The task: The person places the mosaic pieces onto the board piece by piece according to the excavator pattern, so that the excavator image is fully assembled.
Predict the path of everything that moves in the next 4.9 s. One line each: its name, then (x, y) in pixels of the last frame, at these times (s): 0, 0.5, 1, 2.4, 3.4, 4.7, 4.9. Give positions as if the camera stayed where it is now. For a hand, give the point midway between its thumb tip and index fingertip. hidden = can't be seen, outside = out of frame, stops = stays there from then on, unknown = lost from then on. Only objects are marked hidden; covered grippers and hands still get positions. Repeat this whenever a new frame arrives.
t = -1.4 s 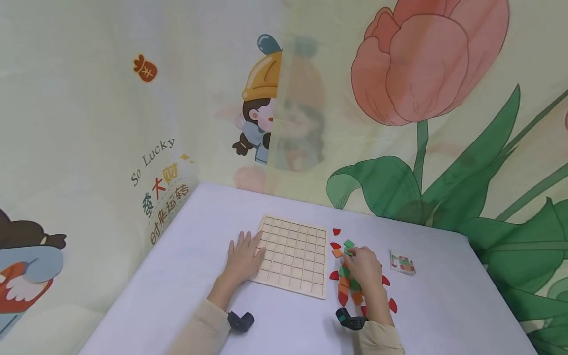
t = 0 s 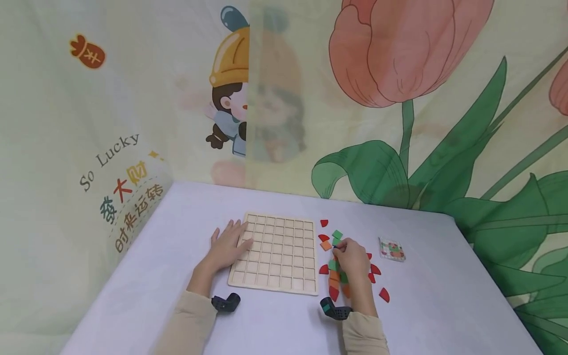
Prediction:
blue semicircle tile: (337, 248) (328, 240) (317, 240) (312, 239) stops
right hand: (334, 251) (325, 241) (315, 241) (310, 238) stops

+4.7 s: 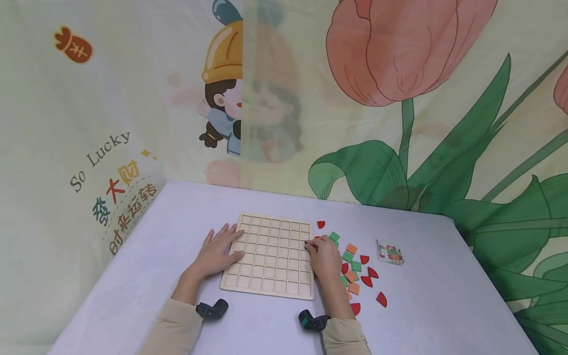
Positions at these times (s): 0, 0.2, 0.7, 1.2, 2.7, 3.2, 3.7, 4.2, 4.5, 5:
orange square tile: (351, 248) (351, 248) (351, 248) (351, 248) (324, 242) (305, 255) stops
right hand: (305, 244) (305, 244) (321, 238) (355, 249) (323, 241) (302, 251) (302, 255) (347, 249) (360, 257) (349, 256)

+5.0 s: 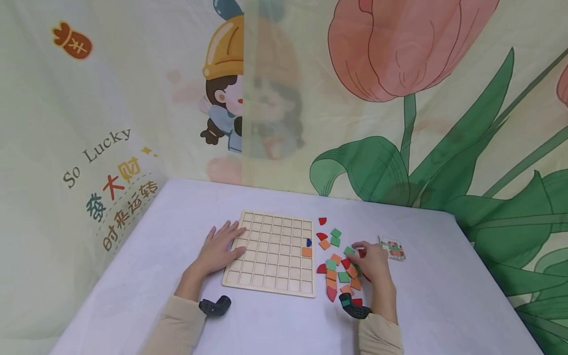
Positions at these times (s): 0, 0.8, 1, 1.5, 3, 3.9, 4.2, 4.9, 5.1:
green square tile: (349, 251) (346, 247) (341, 243) (304, 238) (296, 240) stops
right hand: (351, 252) (343, 248) (339, 244) (305, 236) (298, 238) (314, 235) (337, 238) stops

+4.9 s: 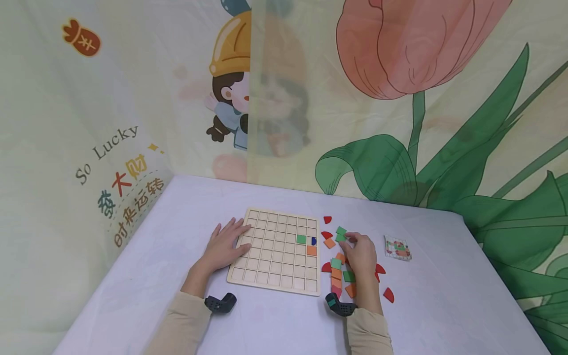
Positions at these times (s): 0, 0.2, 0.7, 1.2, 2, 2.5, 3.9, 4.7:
green square tile: (341, 239) (341, 239) (340, 240) (319, 237) (301, 249) stops
green square tile: (341, 231) (341, 231) (341, 231) (341, 231) (341, 231) (341, 231) (340, 235) (291, 245)
right hand: (343, 239) (343, 240) (342, 241) (320, 236) (300, 247) (301, 249) (337, 238) (289, 243)

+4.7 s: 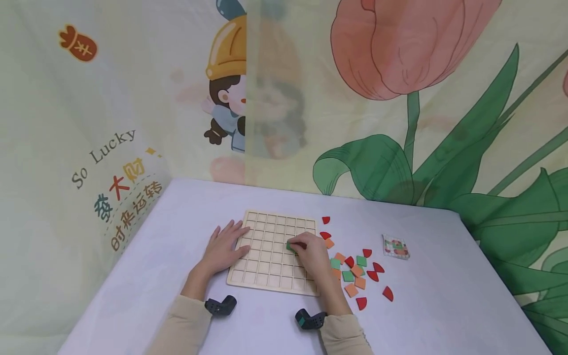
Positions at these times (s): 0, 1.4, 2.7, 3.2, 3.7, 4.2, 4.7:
green square tile: (361, 261) (361, 261) (348, 252) (329, 237) (281, 246) stops
right hand: (287, 244) (308, 240) (347, 253) (328, 237) (280, 246) stops

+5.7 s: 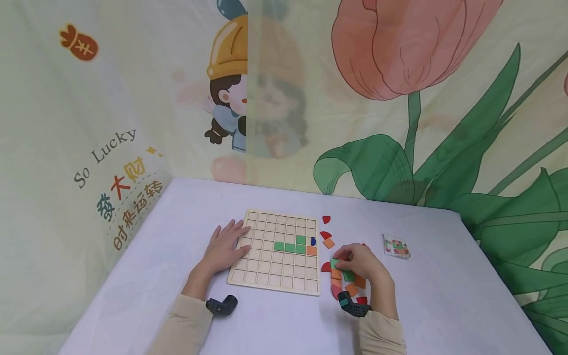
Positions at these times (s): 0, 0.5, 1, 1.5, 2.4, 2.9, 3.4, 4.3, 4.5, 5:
green square tile: (336, 263) (333, 257) (324, 241) (291, 232) (279, 237) stops
red quarter-circle tile: (327, 219) (327, 219) (327, 219) (327, 219) (327, 219) (327, 219) (327, 222) (327, 227) (323, 229) (322, 230)
right hand: (333, 263) (330, 257) (322, 240) (292, 232) (280, 235) (281, 237) (319, 223) (326, 227) stops

